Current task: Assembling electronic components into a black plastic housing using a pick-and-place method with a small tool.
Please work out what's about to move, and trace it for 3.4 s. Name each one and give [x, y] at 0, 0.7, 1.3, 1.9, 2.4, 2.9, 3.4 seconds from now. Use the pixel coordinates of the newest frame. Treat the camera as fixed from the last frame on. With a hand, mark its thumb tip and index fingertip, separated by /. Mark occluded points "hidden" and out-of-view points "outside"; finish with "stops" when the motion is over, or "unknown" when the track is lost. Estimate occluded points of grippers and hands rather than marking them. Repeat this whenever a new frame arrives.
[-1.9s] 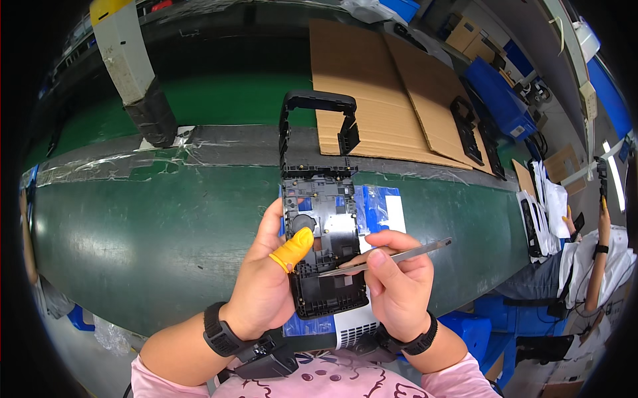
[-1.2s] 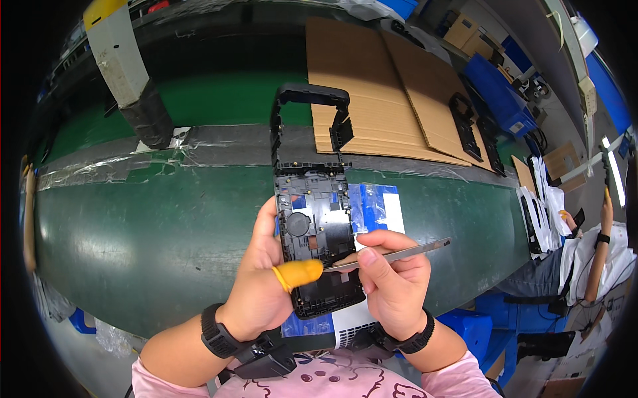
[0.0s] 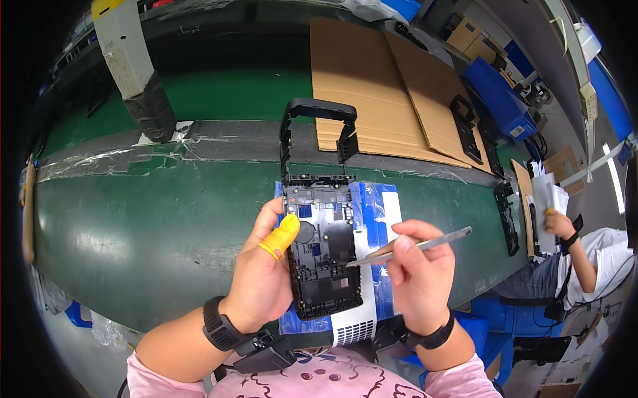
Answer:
black plastic housing: [321, 219] [329, 223] [328, 222] [330, 224] [283, 119] hidden hidden
black plastic housing: [466, 130] [466, 130] [466, 130] [466, 130] [466, 130] [466, 130] [471, 115]
metal tweezers: [411, 248] [391, 250] [390, 248] [398, 249] [487, 256] [491, 275] [486, 269]
left hand: [292, 216]/[304, 195] [303, 227]/[315, 204] [302, 227]/[314, 201] [308, 233]/[314, 203] [254, 106]/[273, 112] [443, 117]/[445, 114] [460, 103]/[457, 105]
right hand: [399, 241]/[394, 225] [374, 244]/[374, 225] [374, 241]/[373, 221] [390, 238]/[386, 224] [488, 246]/[485, 240] [485, 264]/[485, 260] [480, 258]/[479, 256]

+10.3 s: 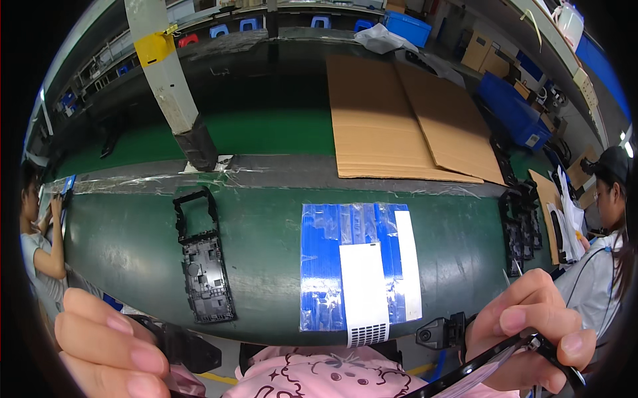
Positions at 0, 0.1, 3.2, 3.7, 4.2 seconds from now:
black plastic housing: [203, 261] [203, 261] [203, 261] [203, 261] [197, 235]
metal tweezers: hidden hidden hidden [425, 239] [416, 228]
left hand: outside/[125, 394] outside [123, 320]/[104, 295] [173, 270]/[172, 274] [159, 238]/[174, 231]
right hand: outside/[566, 339] outside/[564, 334] [512, 323]/[488, 316] [409, 236]/[401, 232] [399, 229]/[397, 229]

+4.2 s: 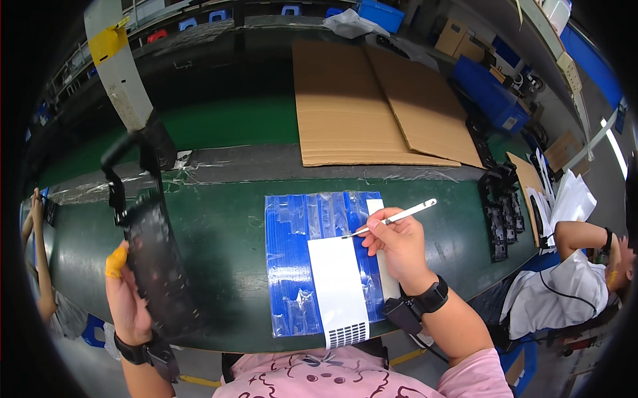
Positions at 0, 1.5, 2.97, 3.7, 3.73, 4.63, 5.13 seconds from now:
black plastic housing: [152, 244] [239, 210] [252, 210] [240, 220] stops
metal tweezers: [391, 219] [307, 241] [315, 243] [394, 316] [392, 313] [342, 239] [333, 251]
left hand: [120, 249]/[134, 240] [207, 211]/[229, 184] [253, 266]/[228, 188] [216, 218]/[201, 195] [216, 216]/[197, 188] [311, 326]/[314, 287] [312, 324]/[316, 287]
right hand: [372, 220]/[370, 220] [280, 253]/[280, 233] [292, 250]/[294, 229] [409, 308]/[401, 307] [415, 319]/[404, 316] [349, 247]/[351, 234] [344, 250]/[340, 237]

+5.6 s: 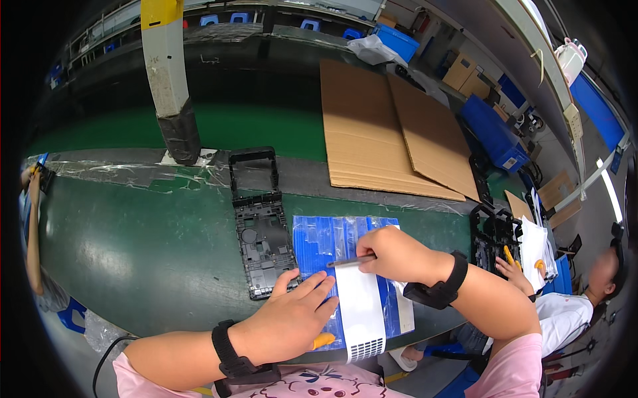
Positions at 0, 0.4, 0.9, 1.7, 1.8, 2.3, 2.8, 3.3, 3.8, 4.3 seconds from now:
metal tweezers: [357, 261] [355, 262] hidden hidden hidden hidden hidden [406, 316] [391, 316] [387, 305]
white sheet of small black pads: [361, 311] [361, 311] [362, 319] [359, 342] [363, 377] [400, 307] [363, 276] [364, 255] [362, 260] [355, 261]
right hand: [368, 267]/[368, 256] [368, 264]/[369, 253] [377, 286]/[374, 279] [387, 357]/[376, 351] outside [465, 299]/[457, 251] [377, 340]/[394, 306] [384, 334]/[391, 299] [382, 335]/[388, 289] [377, 334]/[368, 287]

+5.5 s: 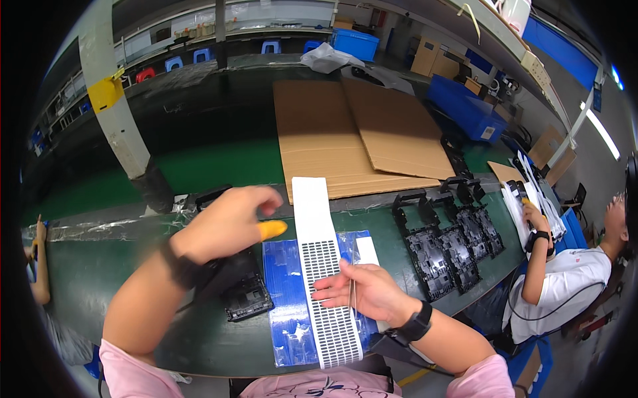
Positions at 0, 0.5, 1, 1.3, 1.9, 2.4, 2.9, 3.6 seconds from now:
black plastic housing: [239, 273] [239, 273] [225, 242] [224, 238] [221, 241] [232, 240] [248, 256] [255, 261]
metal tweezers: [352, 295] [334, 254] [361, 211] [350, 218] [370, 224] [369, 225] [303, 284] [305, 278]
left hand: [276, 231]/[274, 209] [206, 291]/[203, 291] [196, 244]/[198, 233] [204, 247]/[220, 241] [197, 250]/[208, 233] [214, 253]/[219, 231] [236, 271]/[241, 241] [238, 281]/[247, 251]
right hand: [356, 251]/[340, 287] [322, 239]/[308, 281] [355, 199]/[334, 224] [340, 214]/[324, 217] [354, 224]/[356, 221] [352, 225]/[353, 221] [281, 289]/[276, 270] [286, 279]/[285, 260]

